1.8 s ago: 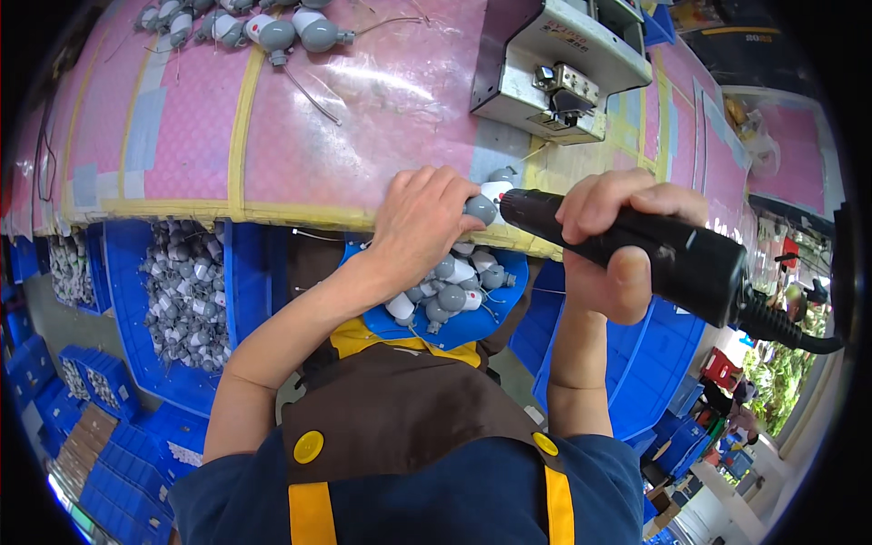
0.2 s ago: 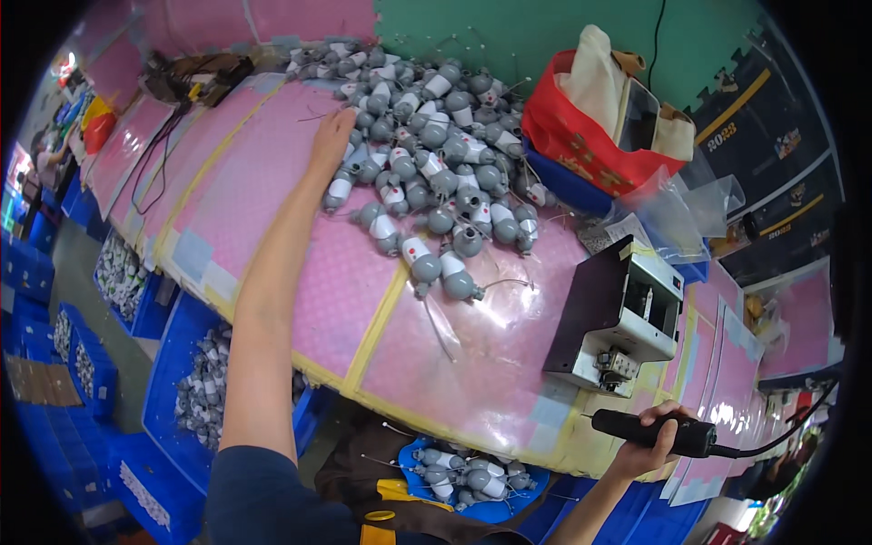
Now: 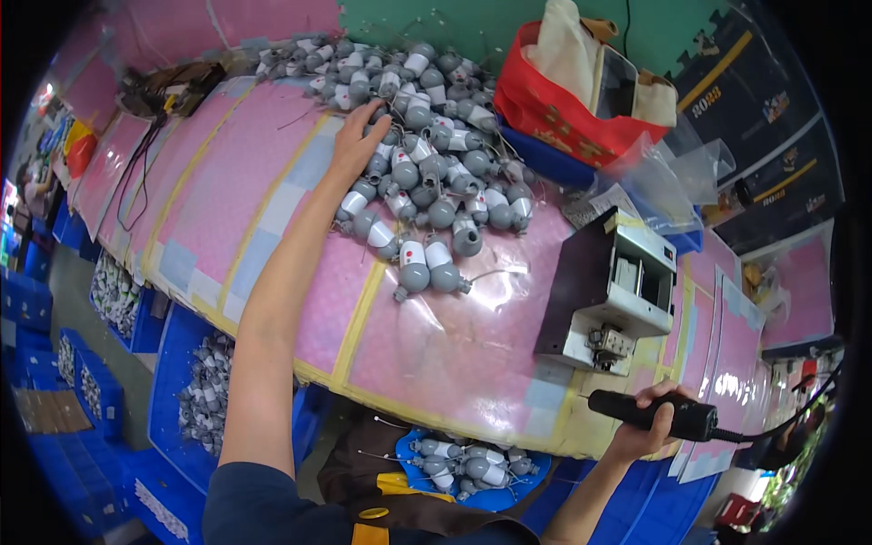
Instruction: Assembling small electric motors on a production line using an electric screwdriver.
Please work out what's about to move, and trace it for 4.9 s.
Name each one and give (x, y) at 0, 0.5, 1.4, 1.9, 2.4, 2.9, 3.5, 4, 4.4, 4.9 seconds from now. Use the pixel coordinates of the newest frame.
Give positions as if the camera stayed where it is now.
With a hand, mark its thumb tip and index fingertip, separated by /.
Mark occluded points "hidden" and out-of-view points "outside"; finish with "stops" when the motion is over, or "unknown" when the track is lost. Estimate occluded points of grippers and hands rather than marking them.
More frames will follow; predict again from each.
black electric screwdriver: (654, 414) (644, 421) (727, 393) (685, 425) (638, 453) (627, 457) (672, 452) (694, 399) (645, 469) (630, 468)
grey and white motor: (443, 268) (443, 268) (533, 376) (536, 411) (536, 414) (534, 415) (529, 445) hidden hidden hidden
grey and white motor: (413, 268) (413, 268) (413, 268) (413, 268) (413, 268) (413, 268) (413, 268) (529, 413) (541, 434) (540, 433)
left hand: (385, 123)/(379, 104) (465, 191)/(445, 163) (538, 392)/(558, 374) (511, 431)/(519, 424) (511, 429)/(518, 422) (508, 432)/(517, 426) (490, 450)/(514, 442) (506, 415)/(522, 401) (516, 433)/(531, 415) (515, 435)/(530, 416)
right hand: (667, 406)/(682, 387) (633, 402)/(665, 389) (744, 370)/(749, 348) (688, 407)/(698, 379) (617, 449)/(644, 412) (601, 473)/(630, 430) (695, 451)/(700, 409) (707, 376)/(705, 357) (628, 465)/(660, 422) (611, 477)/(641, 431)

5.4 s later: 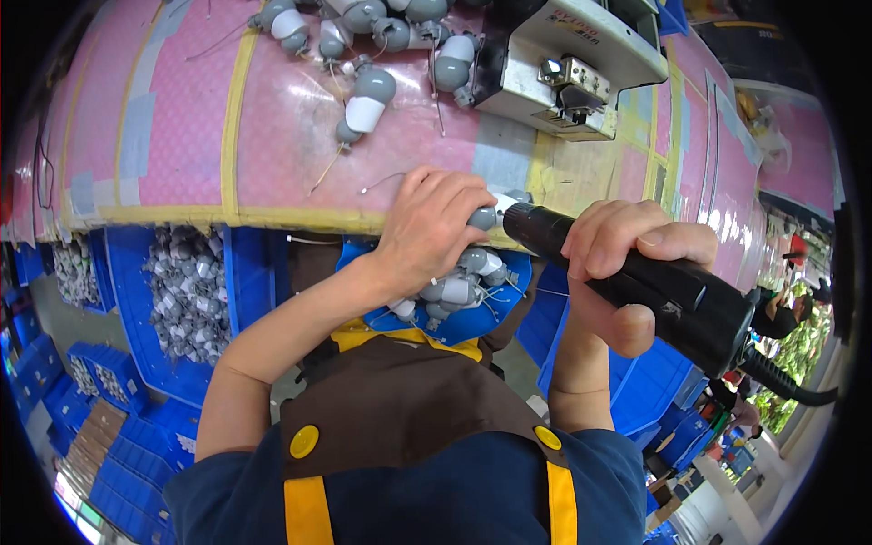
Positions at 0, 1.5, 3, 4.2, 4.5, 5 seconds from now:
black electric screwdriver: (634, 277) (728, 200) (618, 261) (728, 197) (673, 284) (621, 243)
grey and white motor: (454, 64) (454, 64) (480, 205) hidden hidden hidden
grey and white motor: (367, 104) (367, 104) (367, 104) (433, 142) (477, 184) (466, 195)
left hand: (475, 234)/(486, 202) (465, 167)/(481, 144) (461, 220)/(450, 212) (455, 165)/(463, 115) (467, 204)/(476, 167) (466, 213)/(475, 179)
right hand: (608, 338)/(658, 239) (801, 235)/(789, 170) (647, 323)/(670, 232) (750, 157)/(746, 130) (707, 290)/(723, 208) (632, 244)/(651, 162)

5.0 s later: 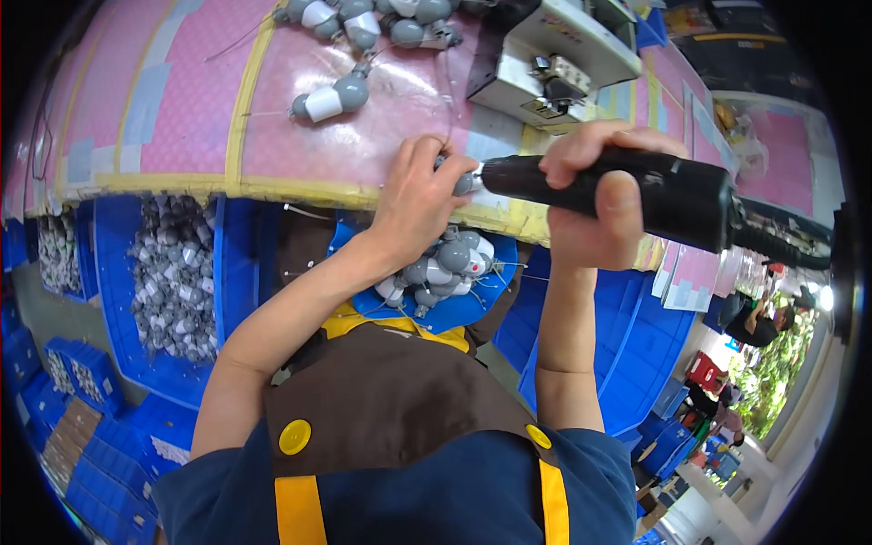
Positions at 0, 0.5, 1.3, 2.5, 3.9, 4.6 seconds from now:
black electric screwdriver: (613, 191) (597, 201) (660, 235) (647, 183) (635, 183) (630, 212)
blue scalloped plastic bowl: (425, 275) (425, 275) (425, 275) (329, 325) (346, 283) (421, 271)
grey and white motor: (463, 178) (474, 180) (417, 217) hidden hidden hidden
left hand: (461, 199)/(472, 164) (466, 200)/(476, 167) (407, 229)/(422, 188) (280, 332)/(284, 306) (276, 297)/(283, 297) (351, 211)/(341, 189)
right hand: (624, 186)/(634, 126) (648, 249)/(650, 164) (698, 218)/(698, 193) (663, 145)/(666, 137) (659, 152)/(655, 145) (618, 181)/(643, 170)

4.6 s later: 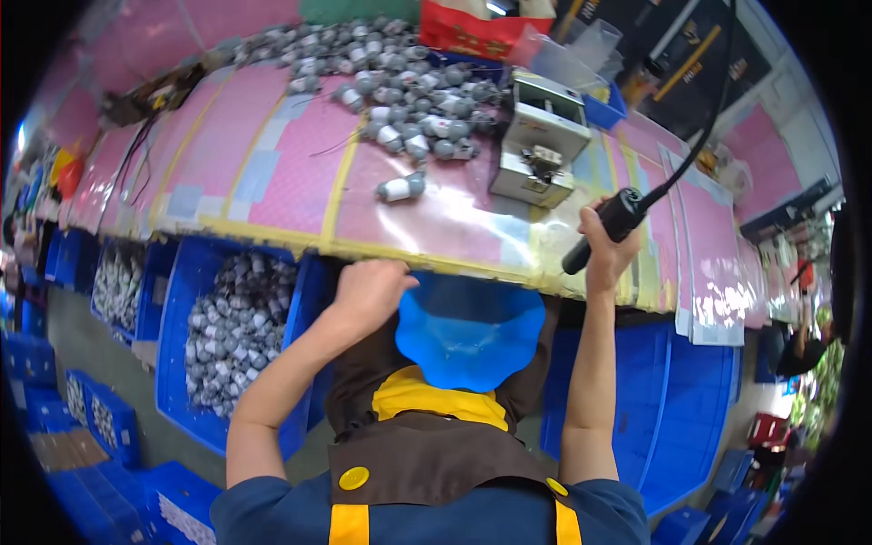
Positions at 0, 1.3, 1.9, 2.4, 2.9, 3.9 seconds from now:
black electric screwdriver: (605, 229) (596, 182) (572, 195) (574, 206) (611, 116) (584, 192)
grey and white motor: (401, 188) (505, 239) (505, 245) (504, 242) (447, 299) (447, 299)
grey and white motor: hidden (452, 116) (452, 116) (452, 116) (451, 123) (509, 236)
left hand: (409, 279)/(401, 263) (498, 261)/(499, 231) (498, 269)/(499, 235) (498, 265)/(499, 234) (475, 142)/(451, 128) (496, 271)/(513, 261)
right hand: (586, 209)/(604, 197) (577, 168)/(592, 149) (550, 212)/(576, 180) (558, 213)/(573, 184) (612, 84)/(610, 82) (560, 186)/(578, 163)

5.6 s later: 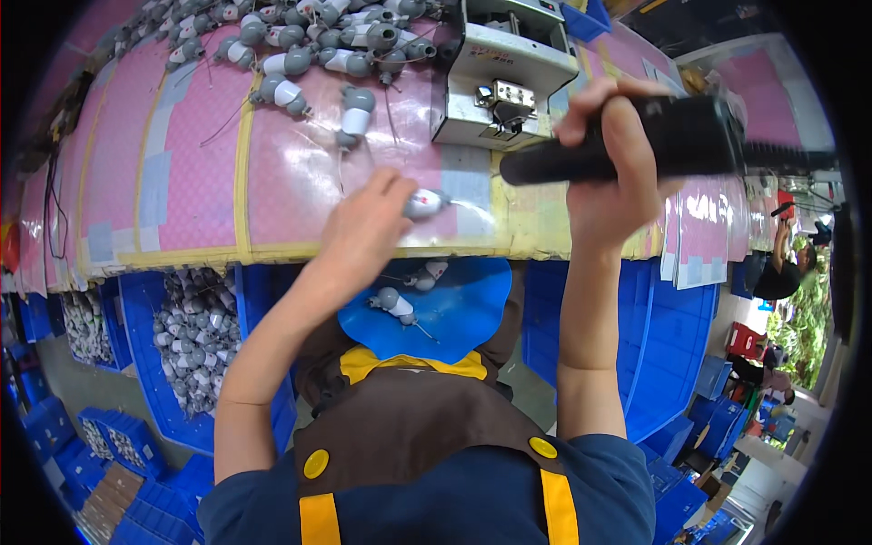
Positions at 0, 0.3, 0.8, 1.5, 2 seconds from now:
black electric screwdriver: (627, 147) (598, 206) (577, 202) (572, 215) (664, 110)
grey and white motor: (421, 204) (466, 211) (472, 212) (473, 210) (443, 303)
grey and white motor: (354, 116) (354, 116) (354, 116) (354, 116) (381, 128)
left hand: (401, 215)/(406, 184) (458, 231)/(463, 200) (458, 228)/(467, 202) (454, 225)/(467, 199) (410, 157)/(384, 126)
right hand: (617, 102)/(615, 75) (595, 191)/(608, 136) (559, 202)/(590, 145) (575, 240)/(593, 170) (687, 77)/(662, 32)

